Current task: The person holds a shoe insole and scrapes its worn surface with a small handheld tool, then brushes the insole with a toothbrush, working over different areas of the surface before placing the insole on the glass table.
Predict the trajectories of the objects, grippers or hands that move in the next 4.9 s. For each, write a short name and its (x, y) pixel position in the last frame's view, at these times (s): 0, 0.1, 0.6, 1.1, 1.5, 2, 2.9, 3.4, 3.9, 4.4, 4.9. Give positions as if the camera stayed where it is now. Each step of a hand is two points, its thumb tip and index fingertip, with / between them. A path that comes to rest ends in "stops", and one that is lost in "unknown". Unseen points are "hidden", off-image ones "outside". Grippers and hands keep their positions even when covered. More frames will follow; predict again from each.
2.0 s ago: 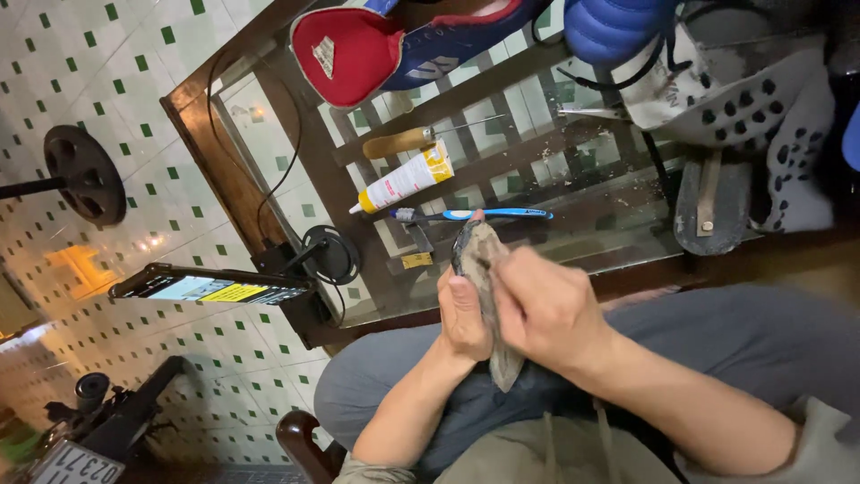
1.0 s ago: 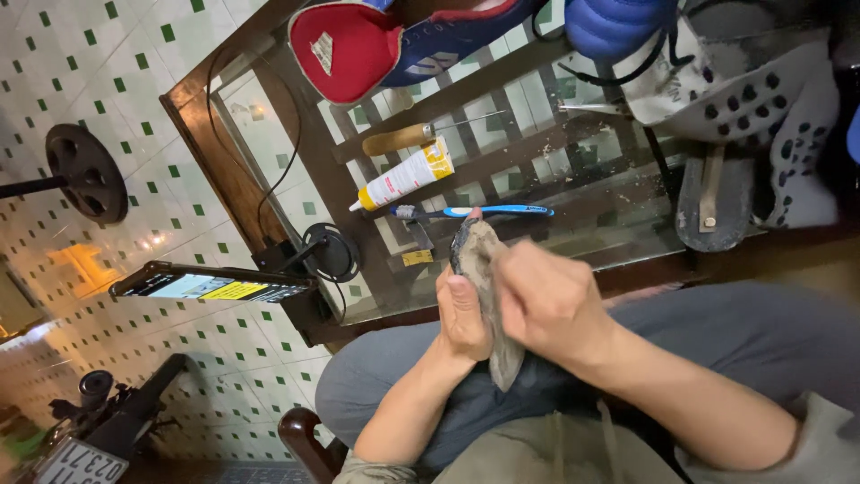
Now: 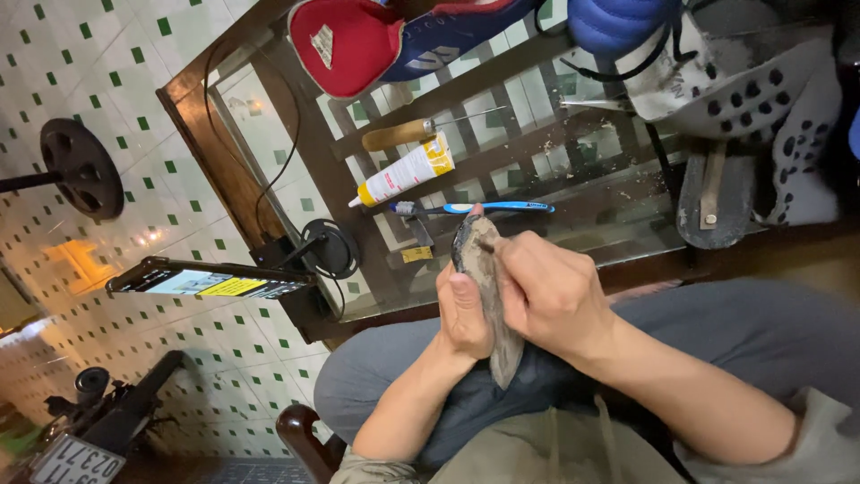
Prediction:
left hand: (459, 280)/(496, 231) (457, 281)/(493, 230) (458, 280)/(484, 219) (458, 278)/(495, 231) (458, 279)/(492, 225) (456, 275)/(490, 217) (456, 273)/(487, 219) (454, 273)/(484, 212) (453, 273)/(485, 213) (456, 276)/(488, 218) (456, 272)/(491, 218)
right hand: (505, 267)/(499, 251) (502, 278)/(493, 260) (497, 276)/(490, 263) (501, 275)/(501, 270) (499, 285)/(491, 262) (501, 272)/(500, 269) (499, 278)/(497, 270) (500, 265)/(496, 253) (497, 271)/(494, 265) (496, 273)/(493, 269) (502, 268)/(505, 268)

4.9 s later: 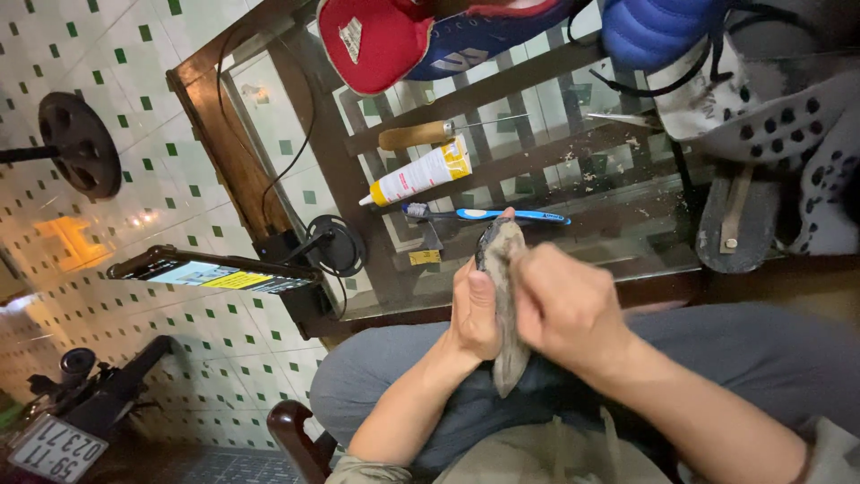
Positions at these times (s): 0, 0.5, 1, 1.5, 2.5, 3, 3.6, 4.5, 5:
worn beige shoe insole: (507, 307) (507, 307) (510, 310) (498, 324) (496, 330) (494, 327) stops
metal scraper with pale wooden handle: hidden hidden (519, 249) (553, 221) (542, 253) (532, 265) (519, 274) (526, 260) (526, 275)
left hand: (475, 277)/(511, 226) (473, 280)/(506, 223) (475, 280)/(506, 223) (450, 253)/(506, 214) (474, 247)/(530, 226) (482, 244)/(539, 272) (482, 248)/(535, 273) (486, 247)/(542, 272) (490, 245)/(538, 267)
right hand: (520, 277)/(525, 277) (527, 275)/(522, 265) (531, 264)/(528, 255) (565, 236)/(566, 227) (553, 277)/(540, 262) (546, 288)/(534, 269) (538, 295)/(530, 279) (548, 282)/(536, 262) (541, 290)/(535, 278)

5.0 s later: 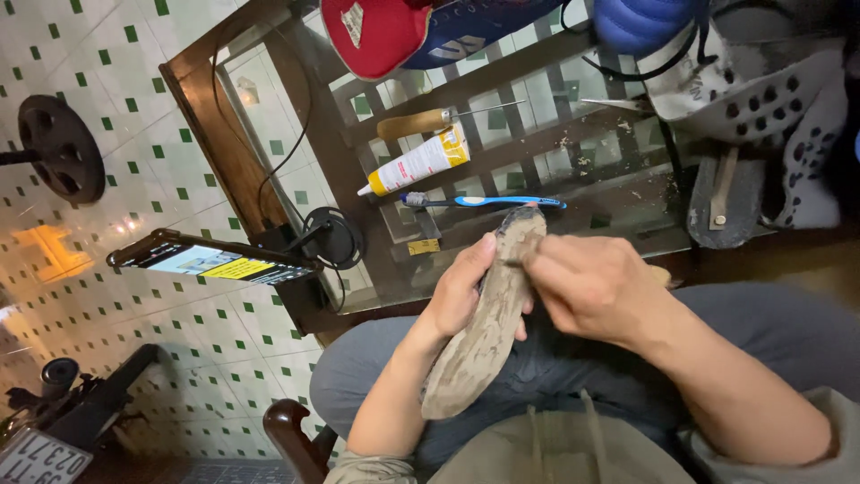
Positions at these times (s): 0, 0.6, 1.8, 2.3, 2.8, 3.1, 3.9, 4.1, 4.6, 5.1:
worn beige shoe insole: (490, 315) (498, 311) (494, 302) (499, 304) (500, 304) (501, 303) (501, 303) (500, 304) (485, 300) (465, 287)
metal scraper with pale wooden handle: (521, 265) hidden (524, 226) (526, 236) (526, 230) (526, 240) (532, 241) (536, 224) (552, 227) (569, 204)
left hand: (485, 237)/(532, 258) (484, 292)/(540, 219) (491, 304)/(520, 209) (495, 307)/(526, 213) (494, 307)/(527, 213) (497, 303)/(531, 213) (497, 301)/(525, 212) (496, 301)/(526, 212) (483, 301)/(531, 231) (458, 227)/(514, 229)
right hand: (537, 279)/(531, 267) (554, 210)/(550, 207) (553, 249)/(522, 219) (556, 255)/(528, 233) (558, 250)/(526, 224) (554, 259)/(524, 234) (562, 255)/(531, 231) (563, 242)/(540, 217) (578, 231)/(555, 216) (587, 196)/(591, 192)

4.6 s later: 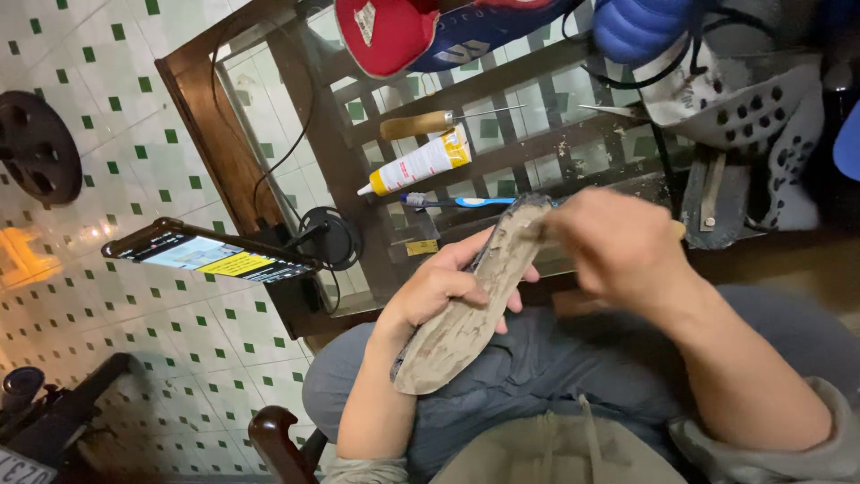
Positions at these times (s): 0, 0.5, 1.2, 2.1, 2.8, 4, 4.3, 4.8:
worn beige shoe insole: (480, 298) (460, 285) (430, 295) (436, 291) (432, 296) (440, 297) (441, 296) (447, 293)
metal scraper with pale wooden handle: (548, 229) (565, 207) (553, 214) (551, 215) (546, 218) (534, 235) (532, 239) (548, 223)
left hand: (478, 299)/(526, 233) (456, 226)/(510, 231) (455, 240)/(515, 221) (462, 236)/(516, 211) (460, 239)/(510, 211) (471, 240)/(519, 214) stops
right hand: (572, 233)/(551, 217) (582, 200)/(586, 197) (586, 212)/(562, 205) (585, 220)/(561, 206) (577, 225)/(556, 206) (563, 237)/(542, 221) (559, 241)/(541, 221) (579, 224)/(559, 209)

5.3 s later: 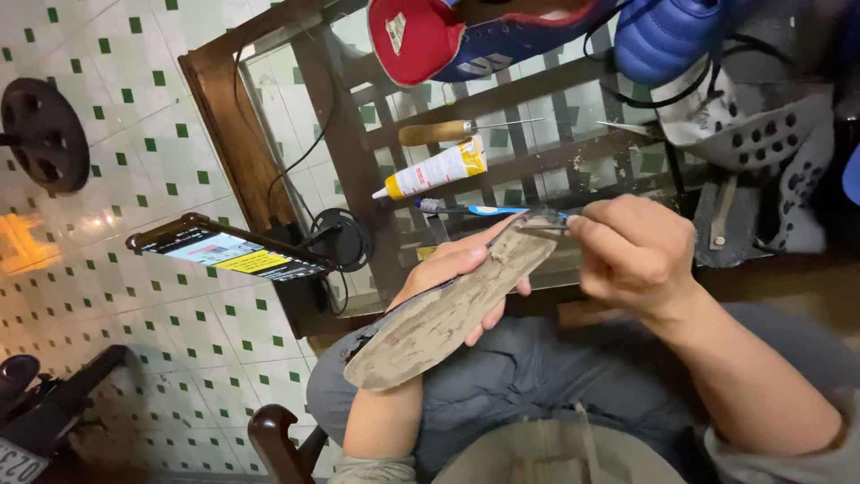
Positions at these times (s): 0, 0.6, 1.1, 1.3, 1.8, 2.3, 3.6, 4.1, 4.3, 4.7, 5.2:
metal scraper with pale wooden handle: (563, 229) (539, 249) (536, 252) (538, 245) (536, 238) (542, 233) (528, 235) (528, 233) (531, 226) (526, 238) (527, 233)
left hand: (478, 248)/(525, 217) (470, 244)/(513, 209) (468, 247)/(511, 200) (466, 246)/(506, 197) (464, 240)/(503, 192) (467, 236)/(508, 196) (465, 238)/(496, 189) stops
right hand: (590, 232)/(574, 220) (568, 254)/(553, 239) (563, 259)/(550, 245) (572, 259)/(556, 237) (566, 242)/(551, 229) (574, 233)/(555, 224) (557, 243)/(544, 229) stops

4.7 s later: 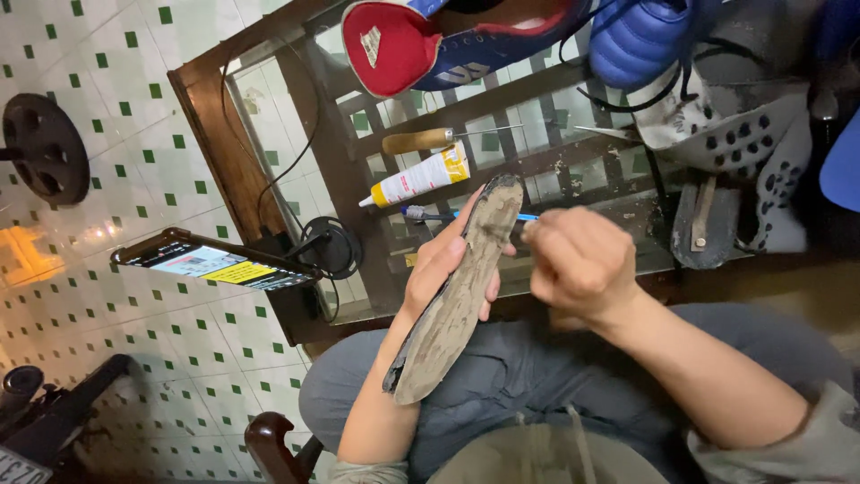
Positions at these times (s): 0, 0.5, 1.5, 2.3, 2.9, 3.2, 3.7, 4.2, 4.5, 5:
worn beige shoe insole: (460, 292) (458, 290) (454, 287) (431, 285) (446, 278) (440, 279) (446, 285) (442, 284) (431, 284) (445, 294)
metal scraper with pale wooden handle: (519, 235) (519, 230) (516, 230) (590, 198) stops
blue and white toothbrush: (458, 215) (458, 215) (458, 215) (475, 221) (517, 227) (525, 229) (518, 235) (505, 262) (514, 252) (513, 246)
left hand: (454, 237)/(483, 190) (455, 235)/(486, 188) (453, 233)/(481, 185) (414, 228)/(441, 178) (434, 223)/(455, 177) (427, 224)/(447, 175) (425, 229)/(440, 178) (418, 231)/(433, 178) (407, 228)/(428, 181) (431, 237)/(455, 188)
right hand: (546, 239)/(534, 228) (547, 234)/(534, 225) (542, 235)/(531, 229) (518, 219)/(518, 213) (541, 228)/(539, 221) (553, 227)/(551, 220) (532, 246)/(535, 237) (516, 272)/(519, 267) (525, 262)/(528, 254) (523, 254)/(527, 246)

